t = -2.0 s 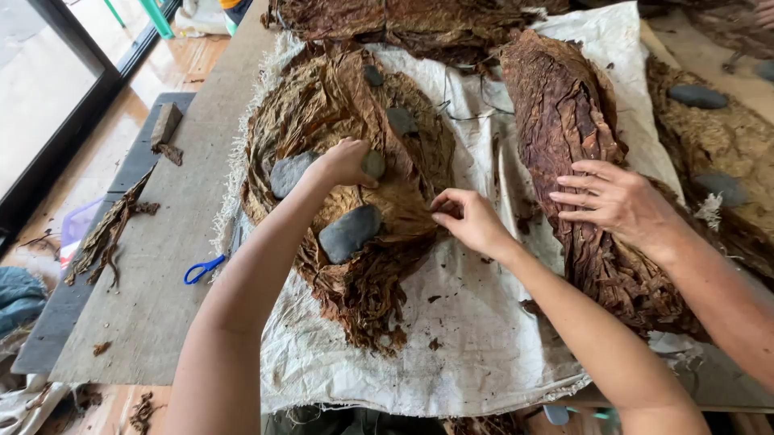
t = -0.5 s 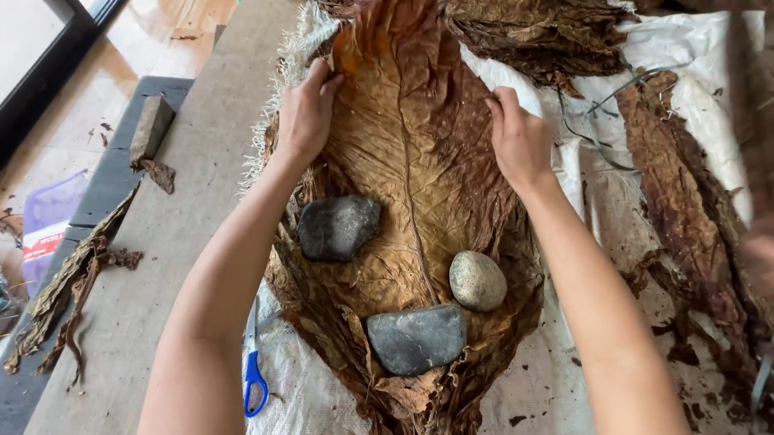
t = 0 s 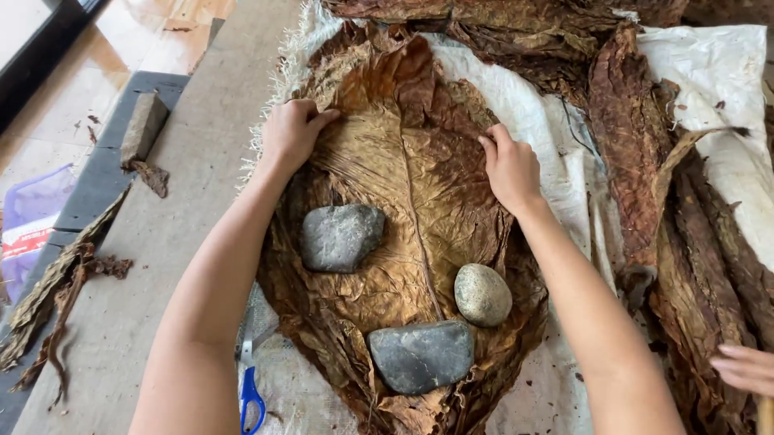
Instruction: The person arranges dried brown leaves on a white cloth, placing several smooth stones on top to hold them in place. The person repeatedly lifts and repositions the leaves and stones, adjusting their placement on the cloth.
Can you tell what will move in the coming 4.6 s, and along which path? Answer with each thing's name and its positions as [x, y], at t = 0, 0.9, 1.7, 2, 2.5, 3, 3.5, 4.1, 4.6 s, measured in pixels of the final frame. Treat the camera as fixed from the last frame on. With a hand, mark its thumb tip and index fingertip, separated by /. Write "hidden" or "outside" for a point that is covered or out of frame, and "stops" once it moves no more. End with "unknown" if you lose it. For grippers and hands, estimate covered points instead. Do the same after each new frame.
flat angular gray-green stone: hidden [472, 152] [505, 224] [492, 208] stops
oblong dark gray stone: [439, 84] [439, 84] hidden hidden [436, 80] [385, 32] [416, 65] [381, 106] [432, 138]
broad golden-brown dried leaf: [409, 193] [421, 204] [429, 225] [425, 218] [434, 217] [411, 195] [420, 168] [411, 184] [418, 194]
left hand: [340, 115]/[321, 125] [472, 186]/[452, 150] [497, 257]/[518, 199] [514, 216]/[505, 202] [439, 93]/[421, 74] [385, 15]/[382, 43] [424, 75]/[410, 85] [377, 124]/[362, 107] [424, 151]/[434, 112]
right hand: [477, 140]/[483, 138] [409, 186]/[419, 174] [511, 132]/[518, 148] [427, 107]/[444, 104] [432, 135]/[442, 124] [450, 115]/[440, 108] [455, 34]/[454, 28] [430, 67]/[432, 53] [400, 45]/[408, 42]

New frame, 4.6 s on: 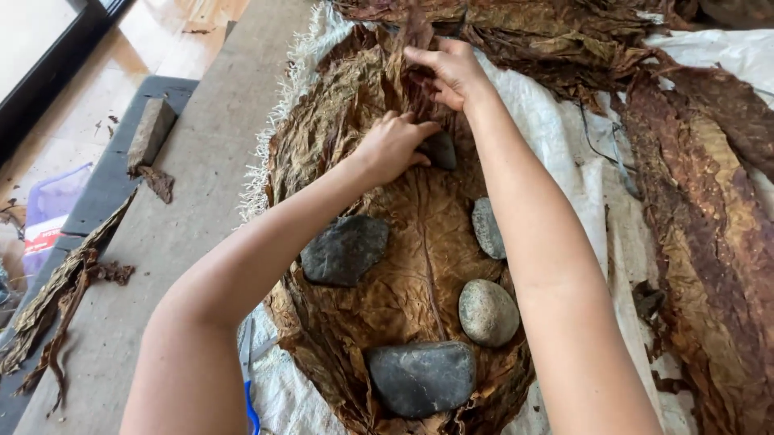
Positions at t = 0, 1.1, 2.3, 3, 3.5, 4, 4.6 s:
rough chunky gray stone: [345, 250] [331, 256] [301, 161] [321, 217] stops
oblong dark gray stone: [438, 149] [397, 76] stops
broad golden-brown dried leaf: [420, 211] [391, 184] [348, 225] [401, 294] stops
long crinkled brown dried leaf: hidden hidden hidden hidden [702, 234] [450, 254] [445, 310]
left hand: [429, 163]/[440, 121] [361, 139]/[343, 129] [276, 142]/[274, 120] [337, 287]/[333, 227] [455, 305]/[468, 286] [412, 256]/[419, 240] [435, 250]/[435, 229]
right hand: [403, 52]/[413, 48] [338, 254]/[356, 206] [317, 184]/[335, 124] [688, 261]/[722, 220] [752, 170]/[711, 167] [448, 203]/[446, 187] [422, 291]/[424, 262]

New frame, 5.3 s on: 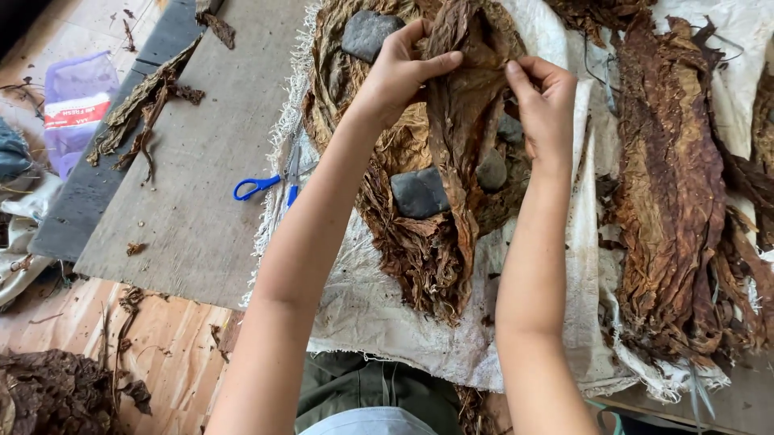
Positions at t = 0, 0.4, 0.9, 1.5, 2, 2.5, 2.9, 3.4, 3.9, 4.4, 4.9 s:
long crinkled brown dried leaf: [463, 97] [453, 80] [463, 111] [455, 96] [449, 108] [459, 92] [448, 77] [437, 82] [395, 70] outside [445, 63]
left hand: [460, 54]/[455, 31] [462, 76]/[458, 40] [482, 79]/[489, 49] [434, 43]/[444, 34] [444, 54]/[439, 61] [427, 50]/[419, 43] [399, 11]/outside [424, 53]/[413, 58] [372, 9]/[362, 0] [460, 48]/[463, 11] [452, 111]/[472, 72]
right hand: [506, 64]/[501, 61] [562, 37]/[485, 66] [491, 57]/[480, 55] [497, 64]/[501, 34] [474, 58]/[487, 44] [524, 46]/[503, 55] [543, 43]/[518, 63] [442, 119]/[436, 84] [463, 110]/[471, 83] [442, 70]/[418, 80] [478, 98]/[483, 67]

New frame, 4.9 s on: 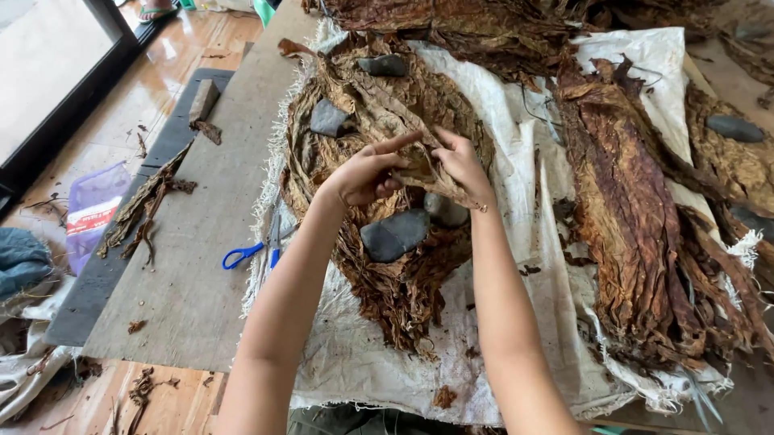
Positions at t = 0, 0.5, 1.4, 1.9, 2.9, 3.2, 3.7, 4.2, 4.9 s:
rectangular blue-gray stone: [394, 234] [394, 234] [394, 234] [394, 234] [429, 120] [432, 157] [400, 224] [402, 234] [402, 234]
long crinkled brown dried leaf: [397, 127] [442, 21] [389, 143] [370, 136] [393, 122] [400, 148] [390, 152] [391, 153] [414, 114]
left hand: [406, 164]/[418, 131] [442, 34]/[428, 7] [375, 155]/[355, 131] [382, 167]/[344, 128] [419, 182]/[371, 110] [407, 197]/[386, 155] [357, 222]/[359, 188] [369, 108]/[365, 122] [399, 131]/[384, 124]
right hand: [433, 150]/[433, 124] [465, 29]/outside [442, 188]/[446, 177] [424, 219]/[424, 202] [415, 118]/[401, 120] [425, 170]/[427, 151] [395, 249]/[403, 209] [402, 112]/[429, 120] [410, 101]/[425, 72]

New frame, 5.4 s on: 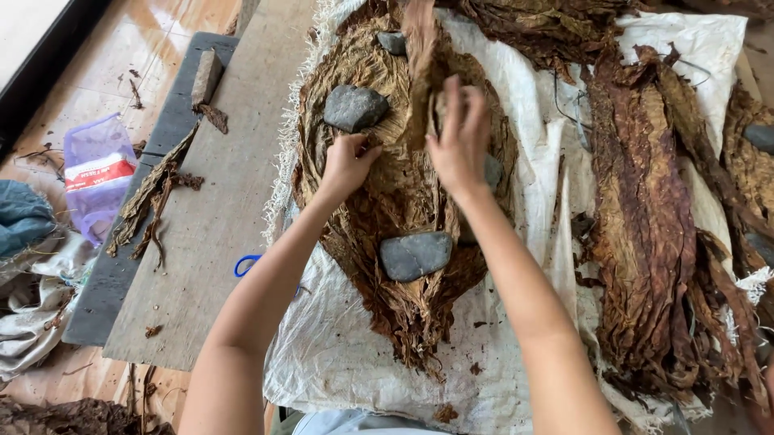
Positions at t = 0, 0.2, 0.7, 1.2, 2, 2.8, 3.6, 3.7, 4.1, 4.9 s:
round pale speckled stone: [467, 231] [467, 231] [467, 231] [467, 231] [467, 231] [533, 247] [436, 169] [442, 167] [485, 234] [478, 223]
rough chunky gray stone: [356, 108] [356, 108] [356, 108] [342, 97] [366, 187] [365, 178] stops
long crinkled brown dried leaf: [409, 145] [402, 137] [406, 174] [399, 162] [412, 140] [426, 155] [442, 146] [449, 145] [431, 138] [442, 125]
left hand: [382, 151]/[375, 146] [378, 145]/[370, 144] [350, 167]/[362, 167] [357, 165]/[366, 133] [332, 178]/[361, 149] [496, 258]/[510, 242] [441, 194]/[425, 143] [451, 186]/[429, 143] [480, 249]/[476, 218] [444, 45]/[439, 48]
right hand: [425, 129]/[455, 80] [377, 185]/[376, 172] [378, 155]/[377, 140] [344, 122]/[363, 82] [379, 190]/[388, 143] [468, 165]/[476, 152] [514, 190]/[505, 186] [518, 195]/[504, 190] [503, 207]/[501, 192] [485, 57]/[490, 47]

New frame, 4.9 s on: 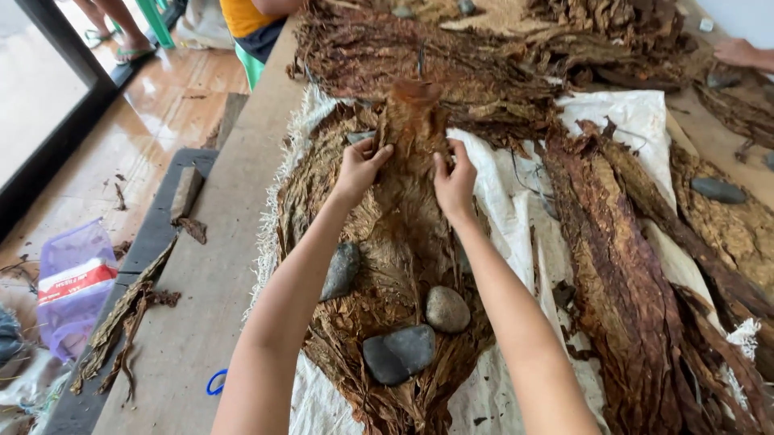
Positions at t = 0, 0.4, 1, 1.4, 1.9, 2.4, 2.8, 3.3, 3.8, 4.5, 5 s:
round pale speckled stone: [447, 309] [447, 309] [447, 309] [447, 309] [447, 309] [447, 309] [447, 309] [447, 309] [447, 309] [460, 319] [450, 263]
flat angular gray-green stone: [468, 248] [468, 248] [468, 248] [468, 248] [468, 248] [482, 248] [477, 250] [391, 196] [330, 194] stops
long crinkled brown dried leaf: [408, 211] [409, 202] [405, 219] [391, 215] [400, 226] [410, 225] [406, 217] [393, 218] [399, 236] [404, 228] [415, 208]
left hand: [399, 145]/[396, 147] [366, 155]/[362, 149] [350, 161]/[346, 162] [335, 162]/[333, 163] [337, 173]/[332, 177] [332, 178]/[333, 172] [333, 181]/[341, 172] [330, 197]/[334, 163] [311, 185]/[315, 168] [452, 344]/[458, 301] [446, 290]/[461, 250]
right hand: [437, 152]/[439, 143] [458, 153]/[459, 147] [476, 155]/[470, 153] [437, 155]/[440, 146] [345, 217]/[346, 199] [485, 256]/[471, 224] [463, 274]/[481, 236] [386, 225]/[399, 182] [385, 181]/[402, 143] [422, 215]/[423, 179] [455, 185]/[468, 193]

